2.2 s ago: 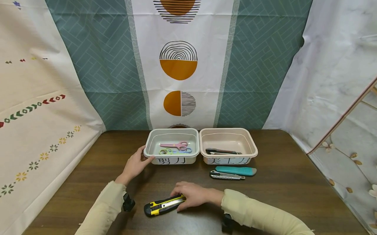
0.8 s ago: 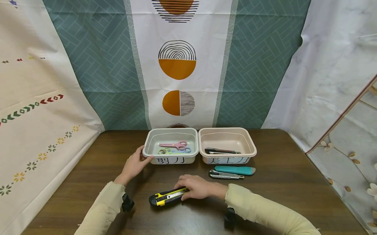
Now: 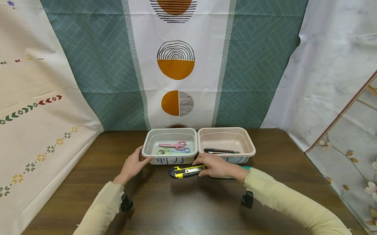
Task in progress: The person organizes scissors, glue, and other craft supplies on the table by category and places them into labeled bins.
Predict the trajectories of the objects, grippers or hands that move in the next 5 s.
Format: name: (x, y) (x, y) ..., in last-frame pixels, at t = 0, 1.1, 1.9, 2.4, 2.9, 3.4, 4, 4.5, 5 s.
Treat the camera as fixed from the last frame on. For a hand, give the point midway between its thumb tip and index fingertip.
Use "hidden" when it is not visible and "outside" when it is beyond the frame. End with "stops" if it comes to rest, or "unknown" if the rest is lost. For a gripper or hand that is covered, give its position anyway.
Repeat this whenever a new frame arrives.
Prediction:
yellow and black utility knife: (188, 171) (211, 146) (222, 141) (223, 145) stops
right hand: (193, 171) (215, 147) (226, 143) (228, 145) (226, 145) (223, 139) (225, 143) (222, 149) (219, 163)

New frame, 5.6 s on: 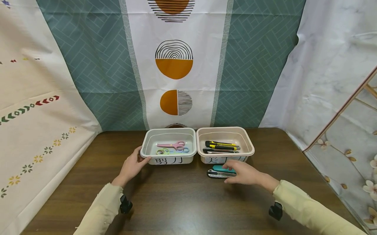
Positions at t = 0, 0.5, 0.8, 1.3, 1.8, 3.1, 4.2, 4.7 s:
black and silver utility knife: (223, 174) (223, 174) (223, 175) (222, 178) (222, 178) (223, 164) (223, 149) (224, 144)
right hand: (222, 176) (224, 178) (224, 180) (224, 181) (223, 180) (224, 165) (225, 148) (227, 144)

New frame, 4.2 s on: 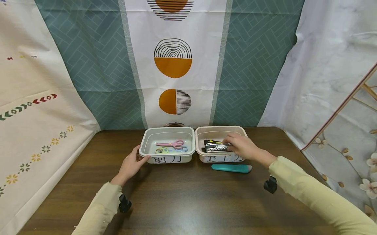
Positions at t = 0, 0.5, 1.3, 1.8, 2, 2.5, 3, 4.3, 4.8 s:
teal utility knife: (232, 168) (232, 168) (232, 168) (232, 168) (232, 168) (232, 168) (232, 168) (232, 168) (226, 178)
right hand: (224, 146) (226, 143) (221, 144) (222, 144) (221, 142) (220, 144) (219, 149) (232, 170) (234, 173)

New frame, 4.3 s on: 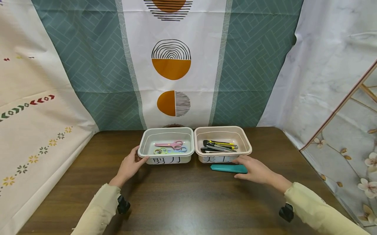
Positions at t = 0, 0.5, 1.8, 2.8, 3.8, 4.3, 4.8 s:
teal utility knife: (231, 168) (230, 171) (228, 173) (223, 172) (225, 157) (225, 150) (225, 144)
right hand: (232, 170) (234, 173) (231, 175) (226, 174) (229, 160) (230, 151) (230, 145)

